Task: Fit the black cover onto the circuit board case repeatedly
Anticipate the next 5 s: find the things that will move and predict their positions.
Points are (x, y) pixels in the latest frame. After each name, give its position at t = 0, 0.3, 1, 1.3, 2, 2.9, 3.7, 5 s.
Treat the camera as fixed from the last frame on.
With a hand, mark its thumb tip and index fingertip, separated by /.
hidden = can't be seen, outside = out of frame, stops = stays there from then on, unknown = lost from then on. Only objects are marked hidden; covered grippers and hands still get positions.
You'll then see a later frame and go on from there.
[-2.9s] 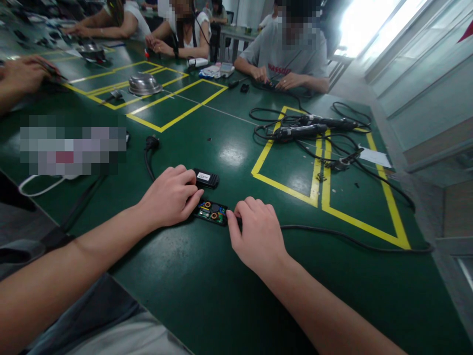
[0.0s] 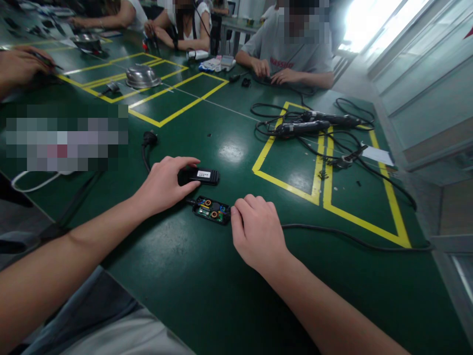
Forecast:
black cover with white label: (202, 176) (206, 178) (210, 208) (211, 211) (204, 180) (206, 179) (206, 179) (218, 208)
left hand: (199, 182)/(201, 164) (201, 186)/(206, 171) (206, 215)/(215, 202) (206, 219)/(217, 204) (198, 185)/(192, 180) (199, 191)/(186, 204) (201, 192)/(194, 193) (204, 218)/(226, 210)
right hand: (233, 207)/(232, 220) (235, 208)/(233, 220) (217, 221)/(220, 208) (217, 220)/(219, 212) (231, 213)/(232, 226) (233, 210)/(236, 226) (232, 212)/(235, 225) (223, 212)/(223, 203)

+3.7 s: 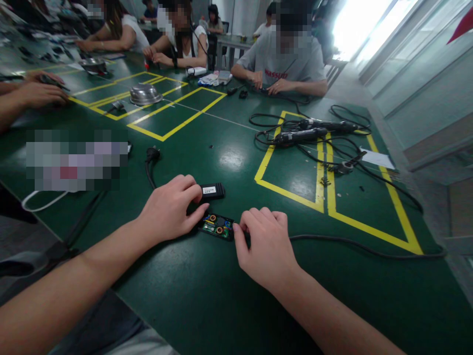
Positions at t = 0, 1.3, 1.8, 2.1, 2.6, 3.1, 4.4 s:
black cover with white label: (210, 191) (223, 219) (223, 220) (220, 219) (207, 192) stops
left hand: (206, 204)/(198, 205) (210, 231)/(231, 222) (215, 227)/(228, 219) (213, 226)/(229, 212) (203, 198)/(205, 192) (207, 206)/(198, 212) (202, 203)/(204, 203)
right hand: (238, 223)/(241, 236) (228, 224)/(228, 214) (226, 223)/(229, 211) (235, 218)/(234, 207) (235, 221)/(239, 229) stops

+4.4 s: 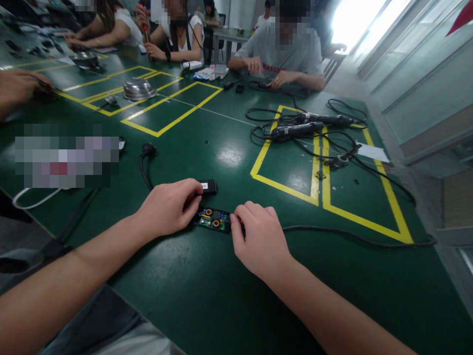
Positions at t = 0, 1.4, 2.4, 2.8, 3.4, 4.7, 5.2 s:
black cover with white label: (206, 186) (216, 218) (200, 188) (203, 187) stops
left hand: (198, 198)/(200, 198) (209, 224)/(224, 216) (198, 192)/(201, 182) (200, 198)/(191, 207) (199, 195)/(188, 207) (203, 195)/(203, 188) (205, 197)/(202, 200)

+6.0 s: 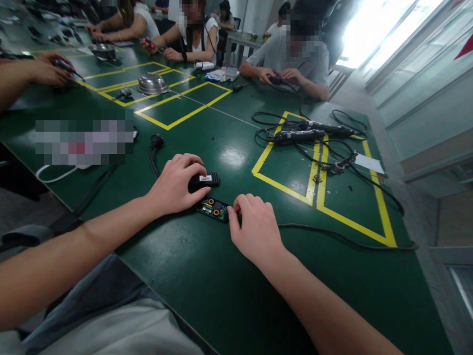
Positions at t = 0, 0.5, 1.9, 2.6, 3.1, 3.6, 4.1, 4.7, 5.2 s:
black cover with white label: (206, 179) (217, 209) (220, 210) (207, 178) stops
circuit board case with power cord: (213, 209) (218, 217) (219, 218) (212, 212) (210, 212) (215, 209) stops
left hand: (208, 186)/(205, 178) (210, 214)/(226, 201) (211, 215)/(213, 213) (206, 184)/(212, 175) (189, 204)/(196, 207) (195, 201)/(204, 204) (194, 202)/(200, 208) stops
right hand: (230, 207)/(233, 214) (240, 203)/(233, 211) (216, 218)/(221, 213) (219, 217)/(227, 214) (224, 217)/(224, 217) (233, 216)/(230, 219) (235, 216)/(230, 220) (235, 218)/(233, 224) (234, 218)/(232, 225)

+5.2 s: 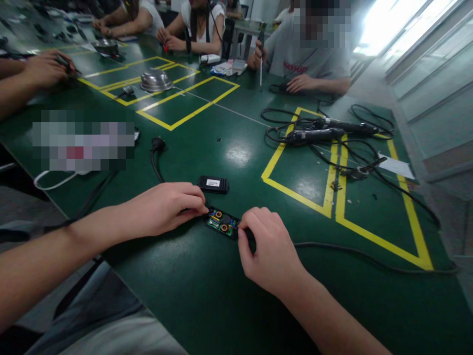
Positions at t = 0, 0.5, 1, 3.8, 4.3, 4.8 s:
black cover with white label: (214, 183) (214, 185) (226, 216) (226, 204) (242, 195) (241, 199)
left hand: (200, 213)/(206, 220) (221, 193)/(225, 179) (224, 226)/(241, 213) unknown
right hand: (241, 230)/(240, 237) (240, 225)/(237, 218) (235, 231)/(239, 210) (233, 218)/(228, 198) (246, 206)/(245, 190) (246, 209)/(246, 197)

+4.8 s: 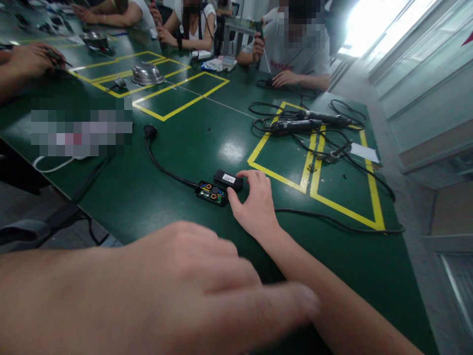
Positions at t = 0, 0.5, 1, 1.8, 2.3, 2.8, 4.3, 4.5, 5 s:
left hand: (214, 330)/(245, 306) (194, 187)/(199, 188) (193, 191)/(200, 192) (196, 188)/(199, 194) (199, 191)/(209, 192) (198, 188)/(210, 190) (197, 188)/(202, 193) (198, 189)/(203, 191) (197, 194)/(202, 196)
right hand: (233, 188)/(233, 179) (221, 200)/(224, 197) (226, 202)/(225, 198) (233, 205)/(229, 207) (237, 213)/(228, 203) (237, 211)/(226, 199) (232, 208)/(225, 203) (229, 207)/(225, 204) (225, 210)/(221, 209)

